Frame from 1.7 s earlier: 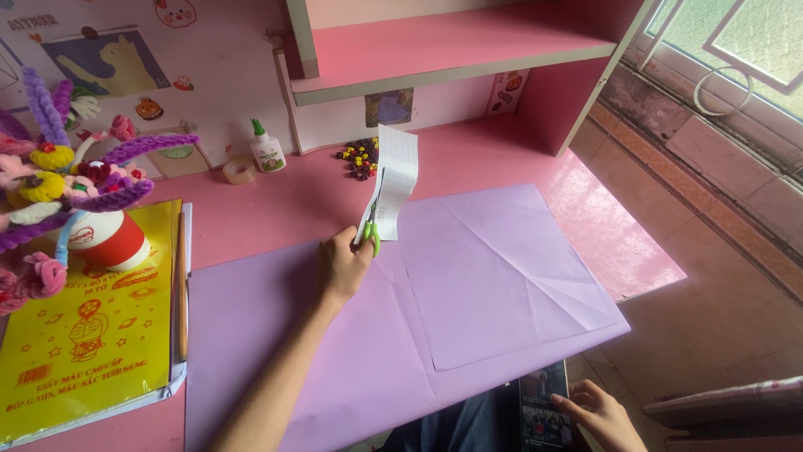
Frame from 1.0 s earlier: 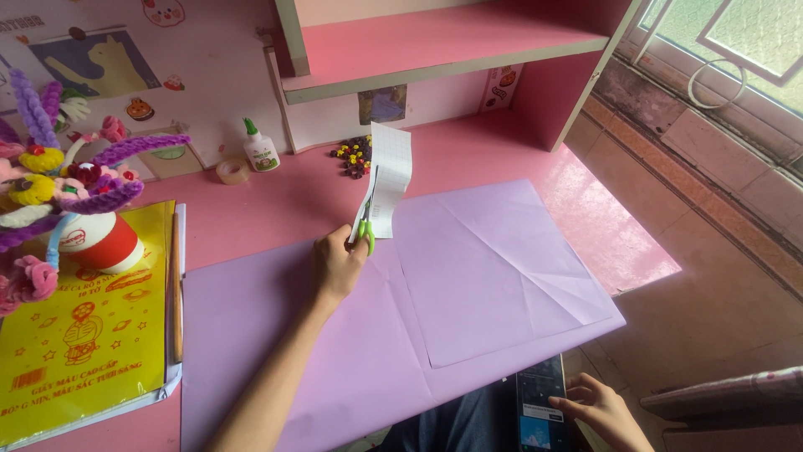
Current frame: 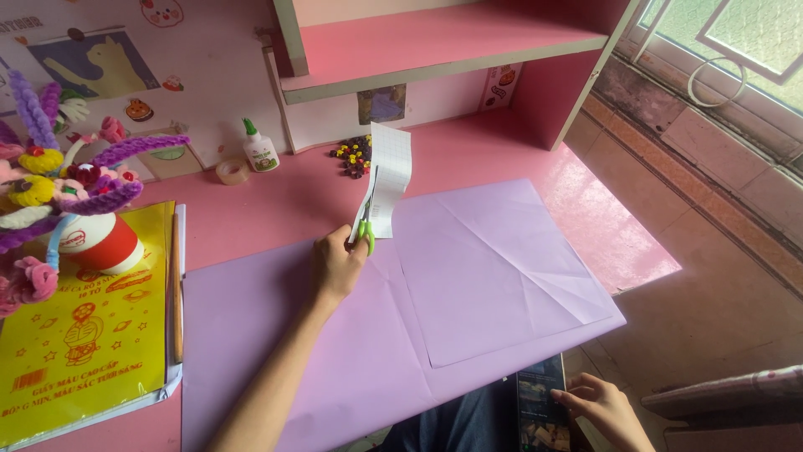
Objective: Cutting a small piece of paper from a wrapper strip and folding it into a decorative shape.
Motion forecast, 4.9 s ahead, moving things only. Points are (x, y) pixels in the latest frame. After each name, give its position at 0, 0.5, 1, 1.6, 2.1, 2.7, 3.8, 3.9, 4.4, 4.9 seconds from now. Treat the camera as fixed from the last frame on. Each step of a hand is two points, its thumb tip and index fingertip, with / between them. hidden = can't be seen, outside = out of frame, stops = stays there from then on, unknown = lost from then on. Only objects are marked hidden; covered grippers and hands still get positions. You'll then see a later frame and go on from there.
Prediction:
white grid-backed paper sheet: (389, 178) (389, 178) (390, 178) (390, 180) (391, 179) (396, 170) (398, 194) (398, 195) (400, 196) (399, 204)
left hand: (365, 237)/(345, 256) (366, 236)/(345, 256) (365, 237)/(344, 256) (365, 236)/(345, 256) (368, 241)/(358, 254) (368, 239)/(360, 249) (373, 243)/(362, 255) (372, 243)/(362, 255) (370, 242)/(364, 257) (368, 248)/(357, 260)
right hand: (554, 392)/(561, 397) (550, 398)/(557, 397) (556, 380)/(563, 403) (567, 372)/(561, 352) (534, 206)/(525, 209) (399, 163)/(400, 162) (391, 189)/(393, 181) (392, 189)/(394, 181) (396, 189)/(397, 182) (399, 185)/(399, 186)

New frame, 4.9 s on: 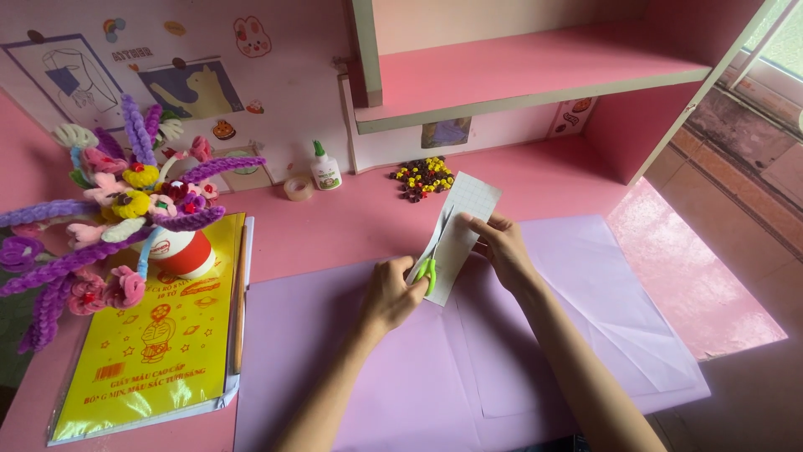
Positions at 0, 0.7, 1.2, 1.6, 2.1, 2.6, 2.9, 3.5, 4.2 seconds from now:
green-handled scissors: (430, 261) (423, 261) (422, 258) (423, 259) (421, 256) (418, 247) (423, 249) (430, 256) (450, 274)
white grid-backed paper sheet: (459, 235) (446, 247) (446, 252) (446, 253) (442, 260) (453, 243) (565, 232) (604, 272) (613, 273)
narrow yellow paper strip: hidden hidden hidden hidden (423, 235) (406, 234) (410, 239) (415, 253) (420, 260)
left hand: (424, 279)/(412, 289) (426, 277)/(412, 287) (423, 274)/(413, 289) (421, 274)/(415, 289) (419, 274)/(414, 284) (417, 266)/(417, 276) (420, 265)/(419, 276) (425, 270)/(420, 282) (442, 283)/(428, 283)
right hand: (461, 217)/(460, 216) (443, 231)/(443, 230) (446, 229)/(446, 227) (445, 229)/(446, 225) (438, 238)/(440, 232) (466, 220)/(462, 220) (572, 215)/(574, 207) (577, 229)/(591, 212) (426, 262)/(431, 246)

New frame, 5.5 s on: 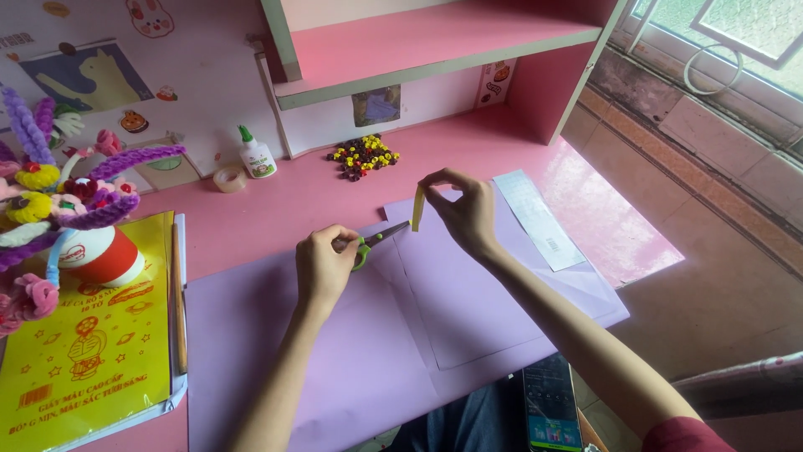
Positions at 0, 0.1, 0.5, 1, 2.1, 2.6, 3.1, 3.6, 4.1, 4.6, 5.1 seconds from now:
narrow yellow paper strip: (418, 207) (412, 216) (392, 225) (382, 220) (369, 232) (378, 240) (386, 241) (372, 236) (369, 242) (363, 244) (361, 239)
left hand: (355, 246)/(357, 240) (361, 237)/(365, 233) (388, 241)/(391, 238) (384, 237)/(386, 242) (364, 222)/(365, 223) (355, 221)/(355, 224) (364, 227)/(364, 223) (360, 223)/(354, 227) (363, 228)/(360, 224) (366, 231)/(340, 230) (346, 215)/(355, 225)
right hand: (425, 189)/(421, 183) (420, 197)/(415, 192) (401, 206)/(398, 204) (392, 209)/(389, 204) (365, 223)/(363, 223) (366, 230)/(361, 233) (364, 209)/(369, 234) (371, 213)/(364, 231) (363, 220)/(361, 235) (364, 229)/(366, 227) (370, 235)/(369, 236)

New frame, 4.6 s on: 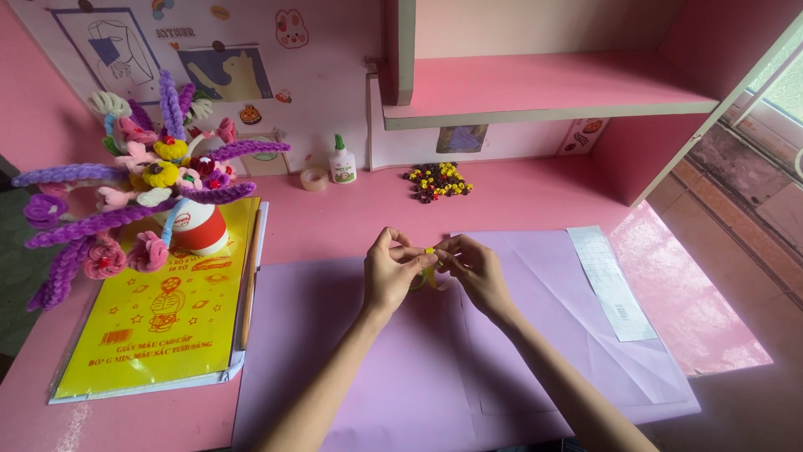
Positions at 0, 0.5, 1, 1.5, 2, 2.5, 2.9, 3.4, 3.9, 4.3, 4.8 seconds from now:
narrow yellow paper strip: (429, 266) (430, 261) (437, 254) (438, 250) (436, 254) (436, 252) (431, 260) (444, 267) (441, 280) (401, 270) (396, 253)
left hand: (436, 254)/(410, 248) (426, 236)/(429, 246) (435, 249)/(431, 256) (433, 252)/(434, 254) (434, 251)/(435, 251) (434, 260)/(444, 238) (430, 259)/(437, 253) (427, 248)/(420, 249) stops
right hand: (434, 252)/(435, 250) (439, 259)/(436, 260) (443, 251)/(439, 254) (446, 251)/(442, 254) (441, 256)/(443, 260) (451, 253)/(439, 261) (448, 252)/(439, 255) (436, 247)/(426, 249) stops

